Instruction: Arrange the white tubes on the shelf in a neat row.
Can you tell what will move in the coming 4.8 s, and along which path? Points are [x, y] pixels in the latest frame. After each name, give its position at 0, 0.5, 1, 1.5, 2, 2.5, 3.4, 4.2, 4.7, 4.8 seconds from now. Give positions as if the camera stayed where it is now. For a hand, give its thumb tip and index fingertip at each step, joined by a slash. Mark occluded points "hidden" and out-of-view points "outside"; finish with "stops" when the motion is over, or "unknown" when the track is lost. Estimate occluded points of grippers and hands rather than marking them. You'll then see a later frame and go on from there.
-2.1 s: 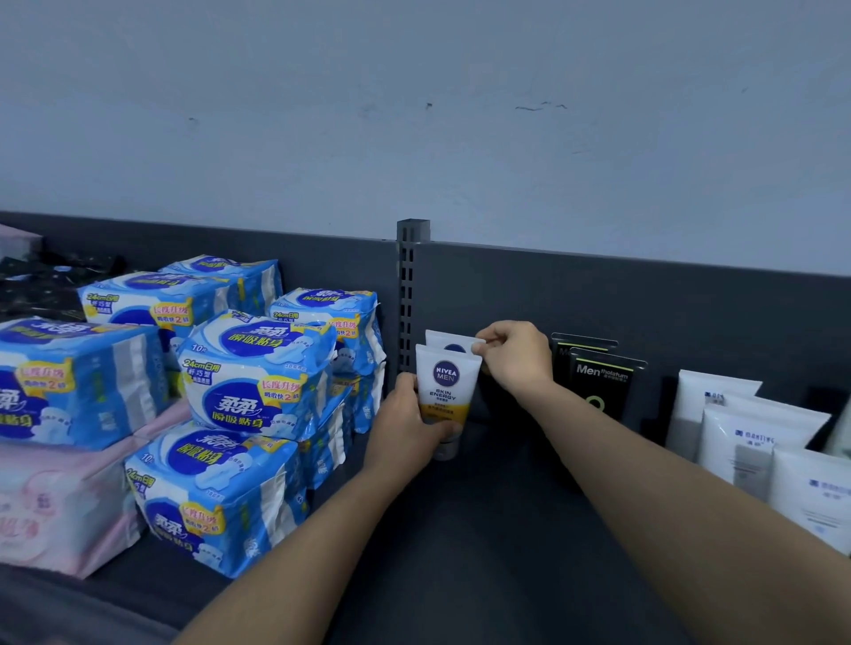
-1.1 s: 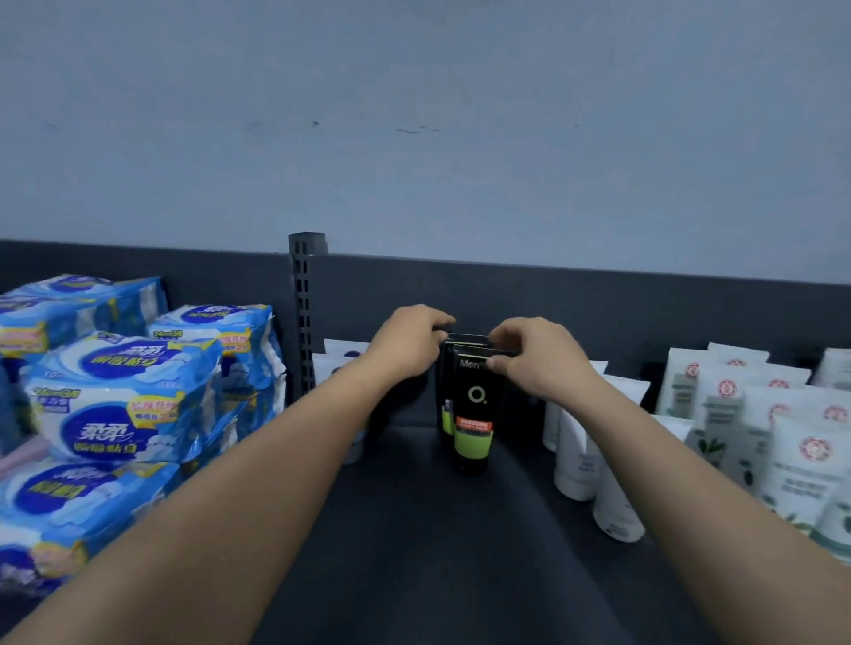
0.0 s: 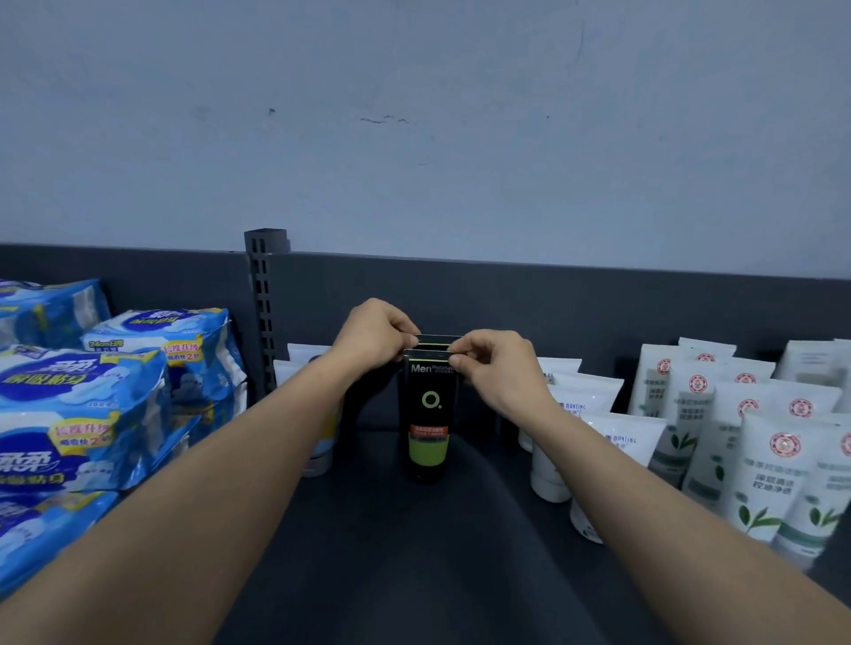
white tube with blue logo: [612, 468] [612, 468] [612, 468] [612, 468] [612, 468] [612, 468] [620, 483] [590, 484] stops
white tube with blue logo: [558, 446] [558, 446] [558, 446] [558, 446] [558, 446] [558, 446] [571, 458] [577, 454] [583, 441] [583, 441]
white tube with blue logo: [589, 387] [589, 387] [591, 408] [594, 433] [585, 426] [573, 417] [612, 424] stops
white tube with blue logo: [539, 403] [539, 403] [539, 403] [539, 403] [546, 397] [544, 393] [581, 393] stops
left hand: [414, 340]/[421, 340] [501, 310]/[507, 304] [593, 379]/[563, 396] [551, 406]/[560, 398] [525, 346]/[532, 348] [517, 352]/[529, 359] [558, 417]/[563, 407] [563, 411]/[563, 404] [604, 353]/[603, 355] [629, 348]/[628, 350]
right hand: [453, 355]/[448, 354] [558, 353]/[554, 346] [601, 379]/[591, 374] [598, 379]/[585, 379] [595, 384]/[588, 382] [591, 375]/[580, 377] [625, 416]/[624, 403] [610, 428]/[600, 418] [657, 384]/[646, 370] [696, 363]/[683, 352]

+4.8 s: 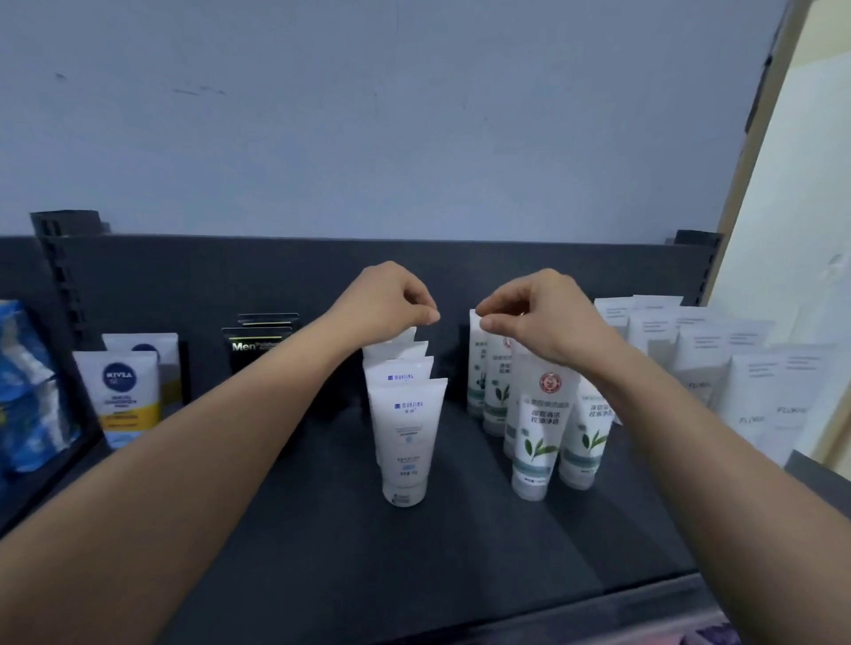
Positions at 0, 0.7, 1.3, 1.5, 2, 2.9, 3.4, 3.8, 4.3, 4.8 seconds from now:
white green-tea tube with red logo: [541, 426] [541, 426] [541, 426] [541, 426] [541, 426] [541, 426] [541, 426] [539, 425] [504, 397] [504, 395]
white green-tea tube with red logo: [525, 406] [525, 406] [525, 406] [525, 406] [526, 381] [499, 375] [503, 372] [502, 377] [501, 376] [515, 371]
white green-tea tube with red logo: [499, 386] [511, 355] [496, 353] [496, 353] [495, 358] [486, 356] [500, 355] stops
white green-tea tube with red logo: [479, 363] [510, 338] [492, 335] stops
left hand: [435, 312]/[437, 314] [478, 314]/[479, 311] [469, 312]/[468, 307] [469, 310]/[468, 306] [479, 324]/[480, 316] [469, 320]/[471, 315] [500, 326]/[495, 326] [492, 337]/[491, 333] [490, 334]/[486, 331] [508, 303]/[500, 308]
right hand: [480, 319]/[473, 311] [525, 323]/[516, 317] [506, 316]/[500, 313] [507, 317]/[502, 314] [538, 338]/[533, 331] [507, 337]/[501, 325] [511, 321]/[508, 312] [542, 379]/[549, 369] [504, 357]/[511, 347] [539, 322]/[538, 317]

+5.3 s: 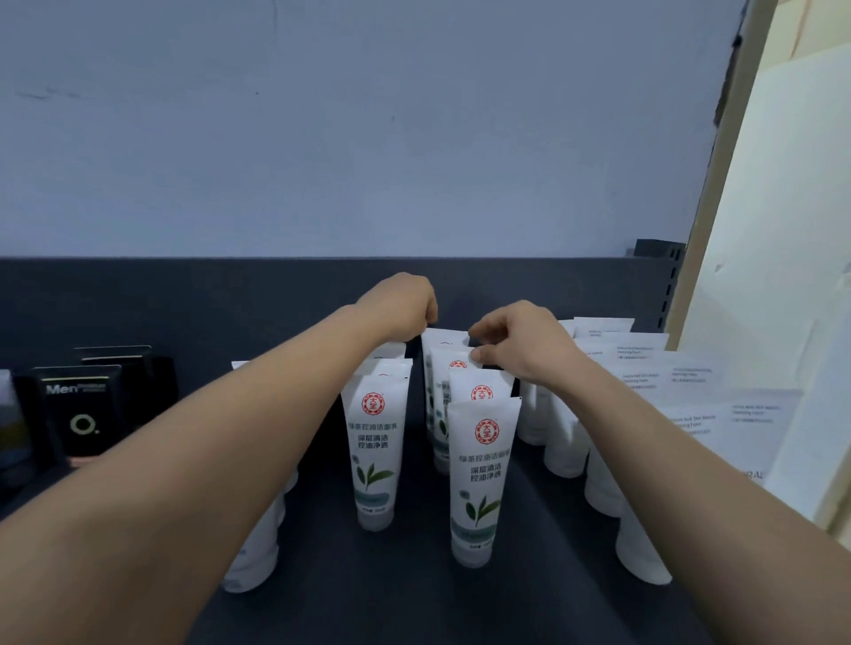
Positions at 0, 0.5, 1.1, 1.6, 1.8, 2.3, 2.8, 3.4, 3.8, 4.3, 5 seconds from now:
white green-tea tube with red logo: [480, 479] [480, 479] [480, 479] [480, 479] [480, 479] [480, 479] [480, 479] [473, 476] [442, 446] stops
white green-tea tube with red logo: [479, 419] [479, 419] [479, 419] [479, 418] [471, 416] [446, 422] [445, 420] [444, 420] [438, 412] [436, 411] hidden
left hand: [417, 317]/[434, 319] [414, 320]/[420, 327] [443, 325]/[444, 337] [434, 346]/[436, 342] [426, 344]/[428, 340] [430, 345]/[431, 342] [432, 340]/[434, 335] [435, 360]/[438, 358] [436, 359]/[439, 358] [388, 341]/[387, 346] [369, 398]/[362, 391]
right hand: [470, 354]/[466, 336] [465, 352]/[460, 347] [459, 354]/[454, 349] [481, 385]/[481, 371] [482, 381]/[479, 377] [451, 372]/[451, 363] [455, 356]/[457, 346] [473, 405]/[474, 400] [448, 384]/[449, 381] [444, 381]/[444, 376] [462, 378]/[457, 377]

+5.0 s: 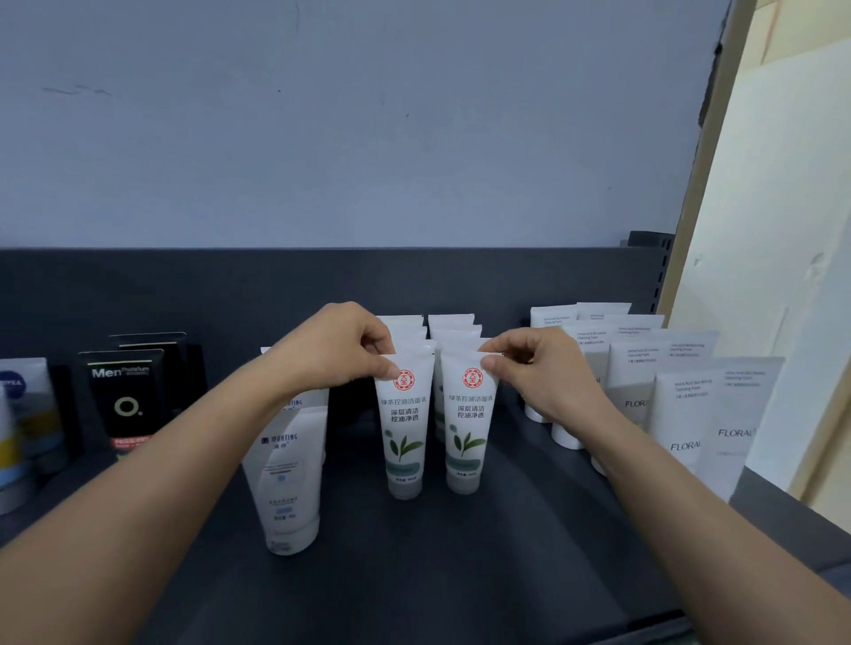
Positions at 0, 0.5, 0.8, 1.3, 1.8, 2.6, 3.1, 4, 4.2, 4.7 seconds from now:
white green-tea tube with red logo: [404, 424] [418, 406] stops
white FLORAL tube: [678, 446] [678, 446] [678, 446] [678, 446] [678, 446] [678, 446] [678, 446] [675, 445] [662, 446] [606, 419]
white FLORAL tube: [628, 396] [628, 396] [628, 396] [628, 396] [628, 396] [628, 396] [628, 396] [632, 386] [616, 390] [581, 387]
white FLORAL tube: hidden [579, 383] [579, 383] [579, 383] [579, 383] [578, 369] [586, 368] [700, 346] stops
left hand: [400, 374]/[393, 368] [493, 315]/[485, 323] [577, 305]/[567, 306] [576, 332]/[567, 329] [539, 311]/[542, 309] [521, 310]/[524, 310] [523, 308]/[525, 308] [695, 390]/[668, 377] [673, 384]/[655, 375] [611, 361]/[596, 357]
right hand: [483, 355]/[479, 354] [560, 312]/[553, 298] [618, 332]/[609, 320] [624, 344]/[617, 337] [604, 311]/[598, 309] [576, 315]/[570, 314] [577, 319]/[572, 314] [627, 348]/[631, 339] [616, 345]/[618, 333] [587, 337]/[584, 326]

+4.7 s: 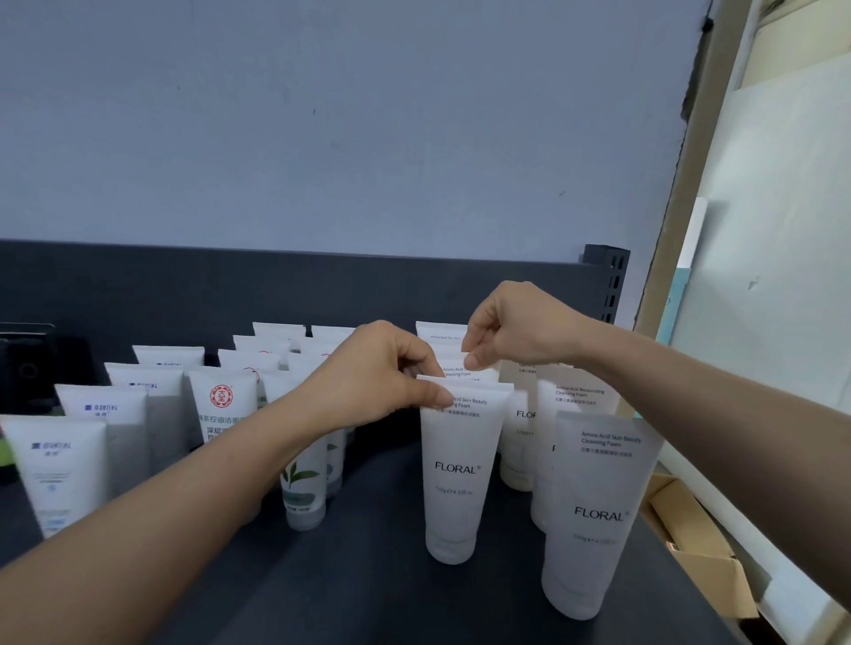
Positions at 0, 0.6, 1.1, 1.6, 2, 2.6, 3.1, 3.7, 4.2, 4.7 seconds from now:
white FLORAL tube: [461, 426] [466, 425] [466, 405] stops
white FLORAL tube: [596, 515] [596, 515] [596, 515] [596, 515] [596, 515] [596, 515] [596, 514] [562, 486] [548, 471] [538, 470]
white FLORAL tube: [561, 446] [561, 446] [561, 446] [561, 446] [561, 446] [561, 446] [588, 432] [556, 423] [550, 423] [544, 425]
white FLORAL tube: [520, 419] [520, 419] [520, 419] [529, 409] [523, 407] [518, 409] [535, 401] stops
left hand: [458, 400]/[443, 393] [456, 405]/[438, 398] [509, 308]/[509, 315] [506, 327]/[511, 326] [501, 328]/[503, 328] [533, 314]/[534, 318] [559, 378]/[558, 368] [534, 358]/[531, 356] [532, 363]/[534, 360] [529, 375]/[503, 370]
right hand: [461, 367]/[460, 354] [467, 371]/[466, 358] [545, 331]/[540, 328] [549, 357]/[549, 350] [539, 352]/[540, 345] [542, 351]/[538, 337] [640, 442]/[618, 427] [585, 405]/[603, 416] [568, 392]/[582, 400] [563, 394]/[568, 396]

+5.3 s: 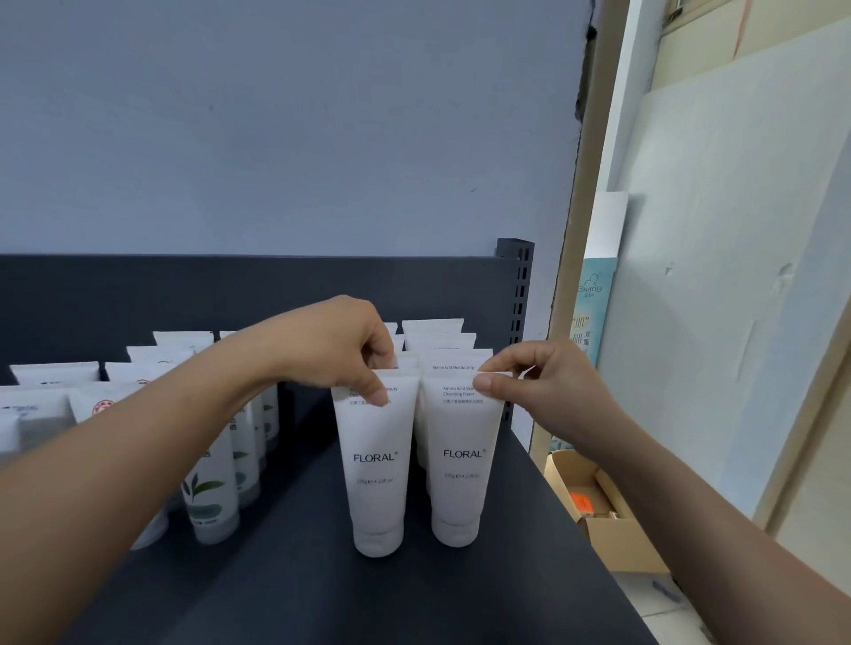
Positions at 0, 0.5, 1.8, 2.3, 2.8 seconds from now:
left hand: [391, 401]/[353, 379] [401, 412]/[363, 388] [361, 358]/[354, 364] [367, 394]/[372, 383] [355, 357]/[349, 340]
right hand: [469, 376]/[474, 379] [473, 378]/[476, 382] [485, 343]/[488, 331] [470, 376]/[473, 377] [467, 362]/[474, 341]

